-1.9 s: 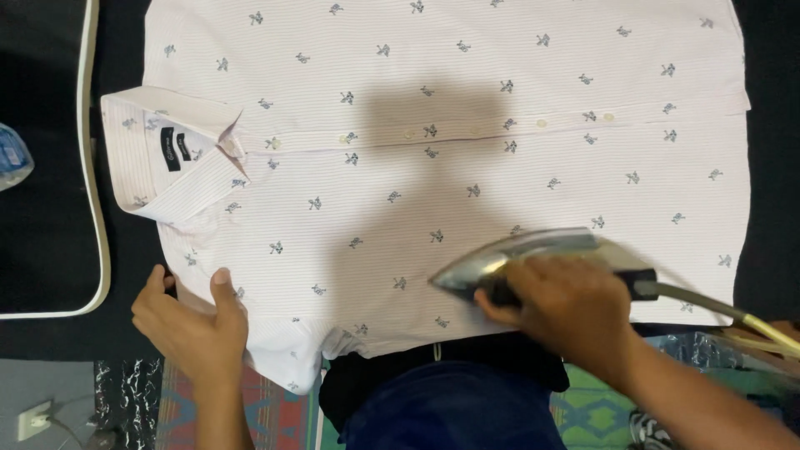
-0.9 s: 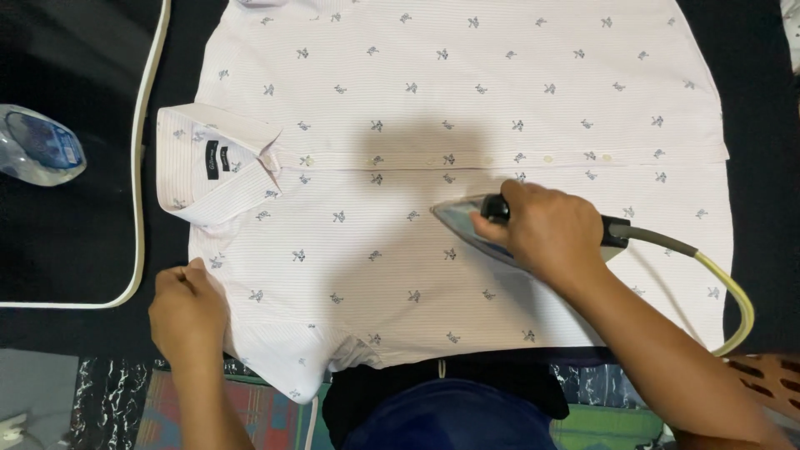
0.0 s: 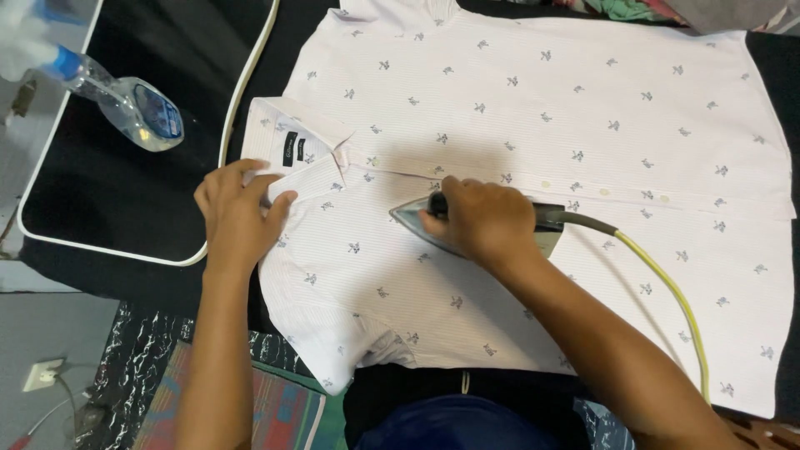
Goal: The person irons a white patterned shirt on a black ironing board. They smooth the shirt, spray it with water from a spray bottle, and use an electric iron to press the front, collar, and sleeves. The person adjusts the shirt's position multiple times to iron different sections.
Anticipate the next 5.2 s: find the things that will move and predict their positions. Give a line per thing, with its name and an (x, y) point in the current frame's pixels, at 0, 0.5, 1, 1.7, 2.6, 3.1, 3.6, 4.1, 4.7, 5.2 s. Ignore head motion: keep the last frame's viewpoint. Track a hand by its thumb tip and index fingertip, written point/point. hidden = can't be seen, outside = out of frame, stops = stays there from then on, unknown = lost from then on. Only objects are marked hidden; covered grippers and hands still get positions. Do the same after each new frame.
electric iron with black handle: (475, 224) (427, 202) (410, 200) (353, 219) (323, 218) (330, 216) (350, 241) (480, 291) (542, 338) (636, 287)
left hand: (294, 195)/(279, 181) (287, 181)/(273, 181) (284, 179)/(270, 179) (272, 269)/(251, 269) (261, 272)/(261, 308) (270, 277)/(269, 316) (263, 291)/(261, 327) (264, 286)/(258, 321) (260, 291)/(248, 336) (263, 288)/(259, 319)
right hand: (420, 222)/(455, 208) (368, 187)/(405, 185) (362, 190)/(392, 181) (303, 235)/(332, 210) (277, 237)/(296, 211) (282, 226)/(304, 207) (303, 262)/(322, 239) (434, 333)/(456, 301) (485, 373)/(512, 352) (592, 256)/(641, 258)

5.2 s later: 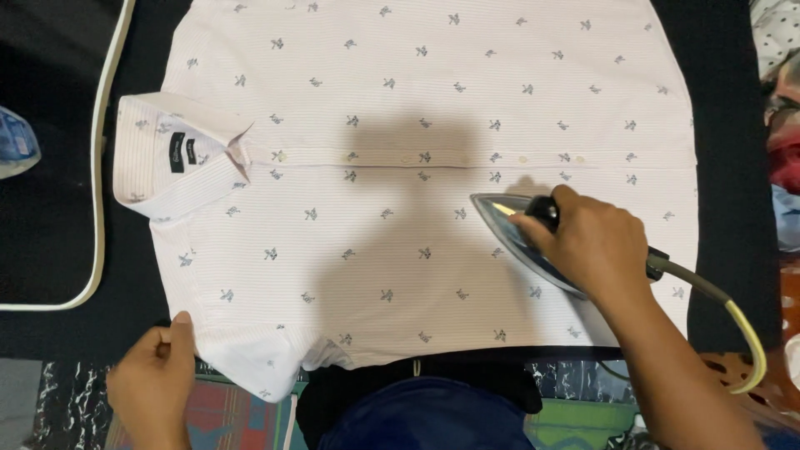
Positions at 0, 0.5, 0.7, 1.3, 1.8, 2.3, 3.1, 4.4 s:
electric iron with black handle: (560, 244) (557, 319) (591, 317) (632, 264) (679, 241) (681, 296) (674, 326) (410, 208)
left hand: (181, 319)/(185, 353) (412, 305)/(392, 244) (434, 305)/(415, 235) (456, 301)/(441, 225) (460, 299)/(453, 226) (472, 320)/(458, 236) (487, 359)/(527, 329) (159, 226)/(117, 205)
right hand: (516, 222)/(561, 214) (496, 336)/(533, 328) (524, 327)/(565, 326) (584, 260)/(624, 258) (650, 193)/(701, 214) (639, 294)/(664, 306) (623, 331)/(650, 323) (374, 224)/(410, 193)

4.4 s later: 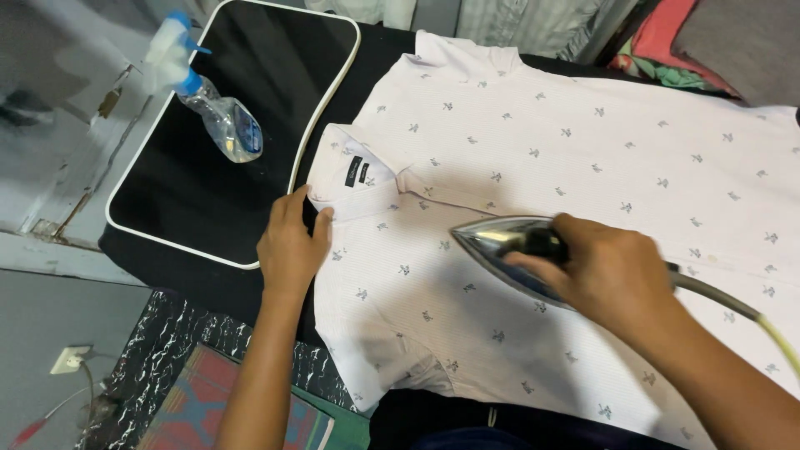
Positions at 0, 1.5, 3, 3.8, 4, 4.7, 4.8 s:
electric iron with black handle: (550, 257) (388, 210) (361, 201) (388, 207) (403, 231) (392, 236) (388, 237)
left hand: (327, 213)/(305, 188) (324, 247)/(320, 260) (320, 257)/(318, 277) (313, 261)/(314, 283) (310, 260)/(309, 280) (314, 272)/(314, 295) (312, 275)/(312, 295)
right hand: (514, 261)/(551, 245) (349, 214)/(365, 196) (323, 201)/(340, 187) (355, 201)/(373, 187) (362, 226)/(384, 206) (348, 236)/(370, 221) (346, 240)/(368, 225)

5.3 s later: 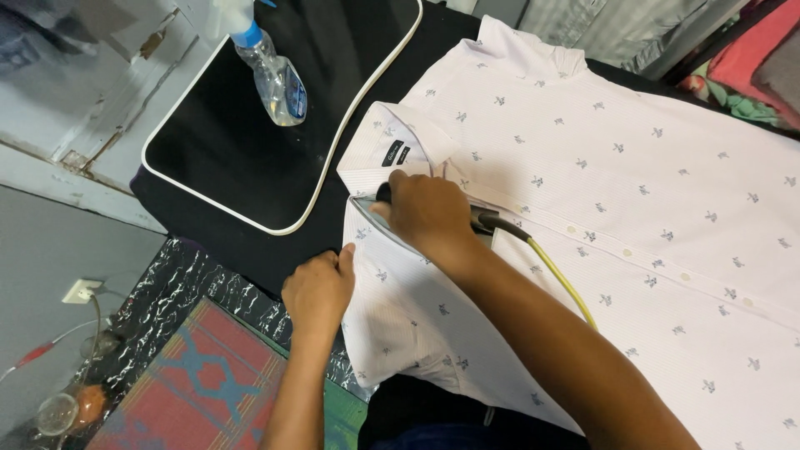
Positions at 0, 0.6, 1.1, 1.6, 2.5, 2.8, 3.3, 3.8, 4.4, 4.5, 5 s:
electric iron with black handle: (420, 220) (423, 215) (412, 222) (421, 229) (721, 422) outside outside outside outside outside outside
left hand: (348, 250)/(340, 275) (353, 267)/(336, 277) (345, 265)/(337, 278) (337, 266)/(328, 282) (411, 240)/(389, 221) (553, 287)/(547, 229) (542, 289)/(542, 229) (528, 286)/(536, 227) (555, 291)/(556, 232) (555, 287)/(553, 231) (391, 227)/(369, 205)
right hand: (379, 207)/(401, 199) (381, 212)/(403, 200) (366, 225)/(387, 208) (374, 237)/(396, 222) (676, 390)/(720, 395) outside outside outside outside outside outside

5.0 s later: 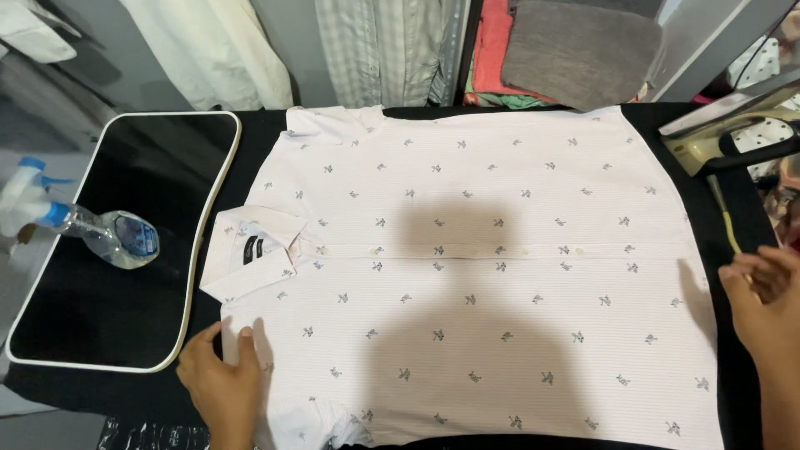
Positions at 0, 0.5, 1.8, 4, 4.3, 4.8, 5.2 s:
white patterned shirt: (469, 269) (469, 269) (447, 262) (296, 329) (360, 300) (380, 295) (389, 296)
left hand: (246, 334)/(219, 325) (232, 256)/(200, 240) (272, 127)/(274, 122) (115, 225)/(112, 224) (276, 211)/(279, 213) (332, 214)/(332, 221) (339, 214)/(332, 224)
right hand: (728, 270)/(763, 251) (663, 312)/(661, 301) (282, 142)/(262, 126) (761, 390)/(754, 384) (716, 328)/(704, 330) (662, 289)/(679, 292) (633, 326)/(657, 286)

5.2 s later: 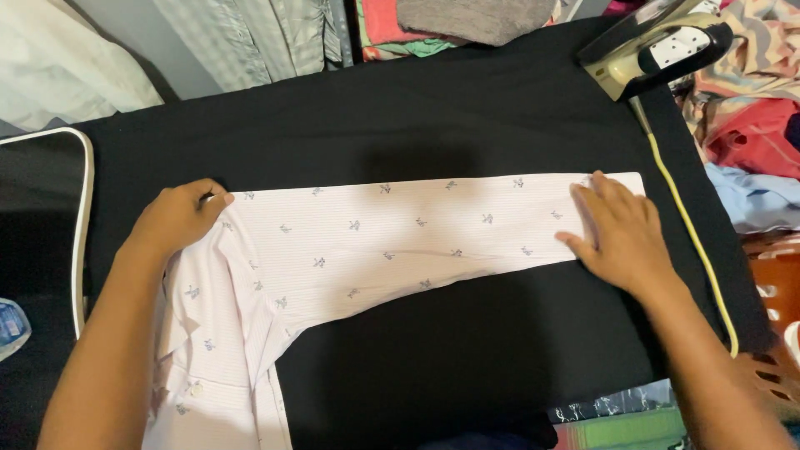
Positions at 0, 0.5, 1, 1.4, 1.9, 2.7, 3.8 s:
white patterned shirt: (325, 269) (319, 270) (309, 276) stops
clear spray bottle with blue and white trigger: (12, 328) (12, 328) (12, 328) (12, 328) (12, 328) (9, 343) (302, 282)
left hand: (227, 197)/(224, 210) (228, 201)/(219, 208) (77, 340)/(44, 308) outside outside outside (397, 265)/(385, 268)
right hand: (565, 233)/(581, 188) (563, 232)/(573, 177) (543, 262)/(544, 207) (508, 268)/(503, 222) (521, 292)/(519, 250) (610, 296)/(608, 275) (700, 348)/(689, 336)

